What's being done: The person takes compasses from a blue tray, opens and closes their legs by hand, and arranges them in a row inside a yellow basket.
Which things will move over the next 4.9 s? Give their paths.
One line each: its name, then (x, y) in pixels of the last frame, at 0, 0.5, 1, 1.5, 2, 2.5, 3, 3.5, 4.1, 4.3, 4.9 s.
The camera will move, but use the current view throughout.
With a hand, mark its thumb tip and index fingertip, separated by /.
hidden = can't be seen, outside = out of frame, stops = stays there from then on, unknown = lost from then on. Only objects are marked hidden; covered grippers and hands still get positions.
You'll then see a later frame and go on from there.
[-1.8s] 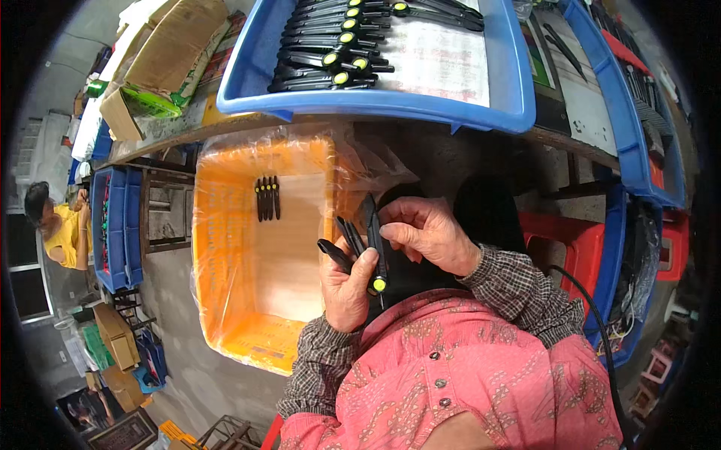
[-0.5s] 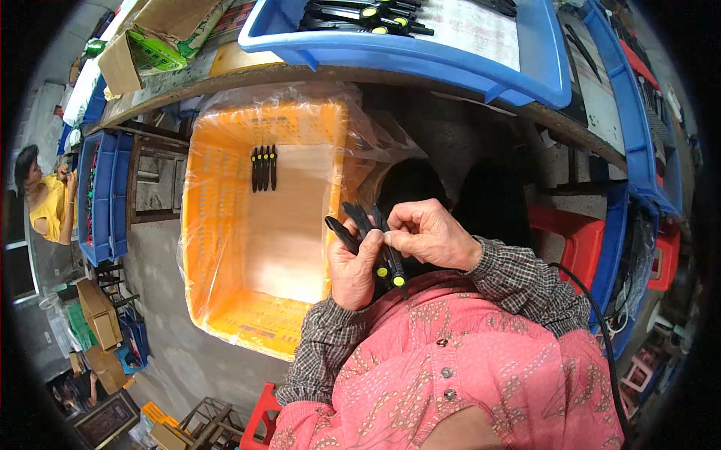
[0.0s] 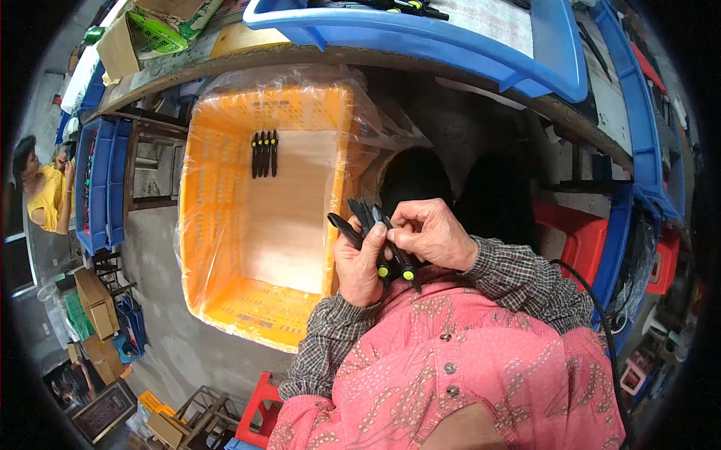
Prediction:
black compass with yellow-green hinge: (398, 250) (399, 247) (405, 244) (407, 246) (407, 241) (408, 241) (384, 227) (364, 226) (343, 234) (340, 238) (278, 171)
black compass with yellow-green hinge: (370, 229) (366, 229) (377, 237) (379, 240) (377, 233) (380, 233) (353, 224) (333, 225) (312, 238) (334, 255) (272, 186)
black compass with yellow-green hinge: (347, 232) (347, 235) (359, 242) (361, 243) (358, 242) (361, 241) (334, 235) (315, 229) (308, 252) hidden hidden
left hand: (384, 226)/(381, 225) (376, 229)/(376, 225) (399, 248)/(392, 242) (404, 252)/(396, 245) (402, 243)/(392, 239) (405, 245)/(397, 241) (375, 226)/(370, 222) (353, 233)/(342, 207) (331, 239)/(317, 213) (332, 249)/(328, 228) (287, 187)/(279, 189)
right hand: (392, 236)/(400, 240) (396, 231)/(408, 237) (403, 211)/(395, 210) (403, 215)/(411, 219) (399, 206)/(405, 211) (400, 207)/(409, 214) (387, 242)/(391, 237) (381, 239)/(378, 246) (366, 232)/(367, 243) (355, 233)/(356, 241) (360, 207)/(357, 208)

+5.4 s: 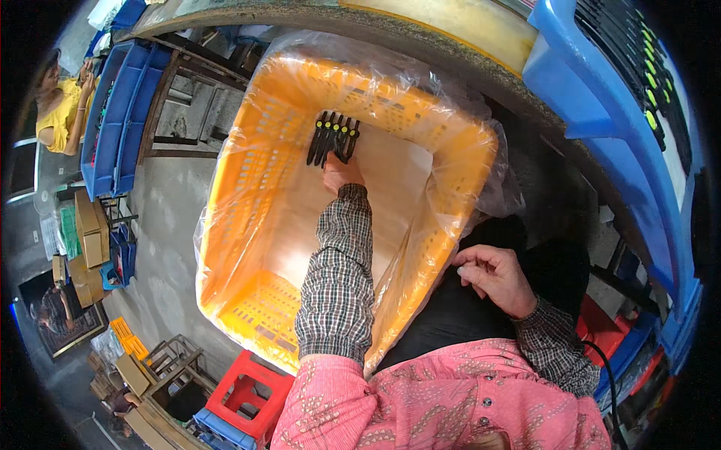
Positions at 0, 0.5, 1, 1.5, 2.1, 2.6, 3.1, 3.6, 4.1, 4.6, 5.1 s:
black compass with yellow-green hinge: hidden hidden hidden hidden (451, 301) (489, 344) (483, 357) (478, 339) (480, 315) (476, 346) (470, 345)
black compass with yellow-green hinge: hidden hidden hidden hidden (425, 276) (462, 323) (460, 327) (448, 320) (449, 331) (451, 326) (444, 323)
left hand: (352, 159)/(334, 157) (350, 157)/(334, 156) (349, 156)/(337, 155) (347, 154)/(338, 155) (464, 307)/(460, 280) (494, 340)/(489, 326) (487, 344)/(484, 334) (479, 339)/(474, 321) (475, 328)/(473, 314) stops
right hand: (463, 271)/(456, 265) (463, 269)/(457, 263) (464, 265)/(459, 261) (464, 265)/(459, 260) (488, 291)/(486, 274) (509, 335)/(508, 327) (505, 339)/(501, 331) (498, 328)/(496, 321) (489, 327)/(493, 319) (494, 330)/(489, 316) (497, 317)/(485, 313)

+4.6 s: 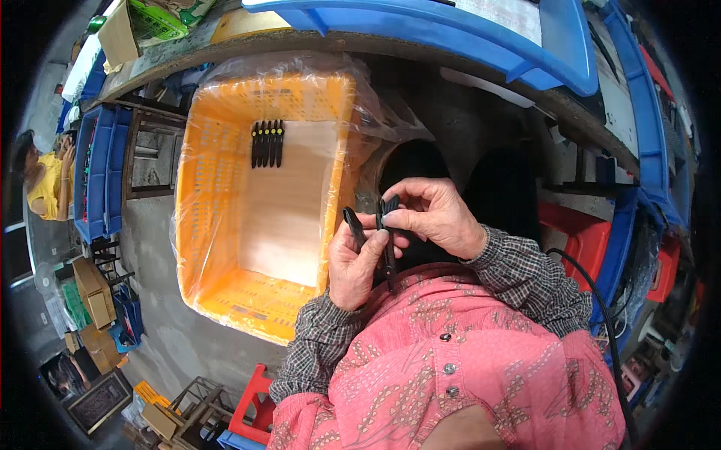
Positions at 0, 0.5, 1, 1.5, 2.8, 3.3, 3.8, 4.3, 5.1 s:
right hand: (389, 216)/(383, 208) (394, 208)/(385, 211) (391, 204)/(385, 208) (392, 201)/(386, 205) (388, 210)/(385, 211) stops

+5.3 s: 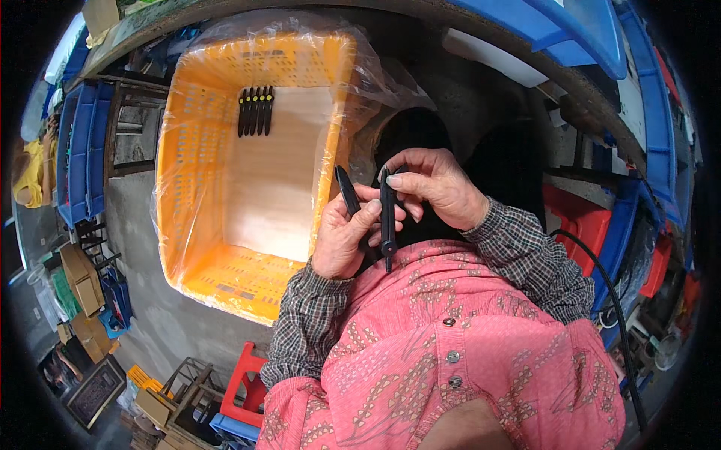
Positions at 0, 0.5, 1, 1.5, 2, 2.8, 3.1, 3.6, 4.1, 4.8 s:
left hand: (374, 200)/(382, 197) (380, 209)/(381, 199) (388, 217)/(382, 203) stops
right hand: (393, 179)/(384, 178) (393, 189)/(382, 174) (397, 197)/(382, 171) (394, 196)/(391, 188) (394, 182)/(390, 187) stops

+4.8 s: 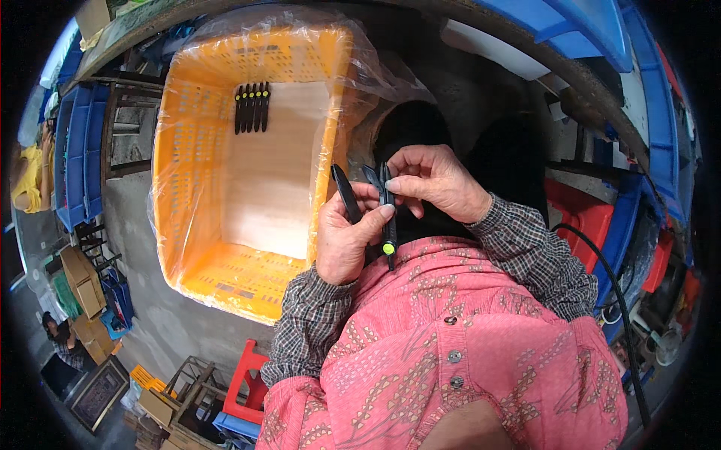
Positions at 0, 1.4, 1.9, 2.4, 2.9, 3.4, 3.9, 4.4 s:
black compass with yellow-green hinge: (348, 197) (347, 197) (350, 202) (349, 203) (350, 203) (349, 201) (361, 211) (364, 212)
left hand: (390, 209)/(380, 196) (389, 212)/(380, 195) (395, 219)/(386, 202) (397, 219)/(385, 202) (395, 218)/(383, 203) (395, 212)/(380, 196) (401, 225)/(396, 209) (406, 230)/(397, 209)
right hand: (391, 182)/(392, 183) (397, 182)/(400, 183) (397, 192)/(395, 194) (397, 185)/(411, 190) (398, 188)/(404, 193) (393, 179)/(402, 185) (406, 217)/(377, 186) (401, 213)/(391, 191)

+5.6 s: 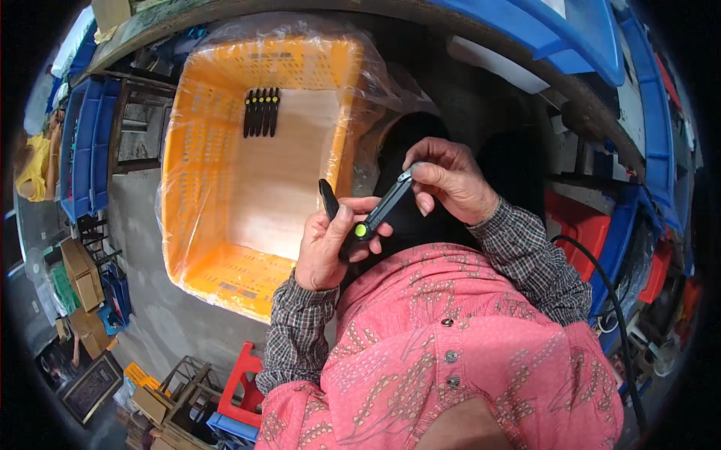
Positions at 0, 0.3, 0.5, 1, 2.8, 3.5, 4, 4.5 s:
black compass with yellow-green hinge: (384, 207) (373, 203) (339, 192) (276, 156) (283, 115) (283, 116) (283, 114) (274, 97)
black compass with yellow-green hinge: (331, 207) (324, 220) (289, 213) (258, 177) hidden hidden hidden (301, 143)
left hand: (353, 208)/(377, 203) (357, 232)/(357, 207) (329, 218)/(321, 193) (276, 158)/(278, 153) (286, 124)/(276, 119) (282, 140)/(269, 140) (281, 137)/(269, 136) (302, 138)/(308, 127)
right hand: (413, 171)/(408, 169) (408, 170)/(402, 167) (393, 179)/(392, 171) (353, 192)/(353, 180) (373, 182)/(374, 182) (376, 185)/(377, 185) (375, 182)/(376, 181) (381, 163)/(379, 161)

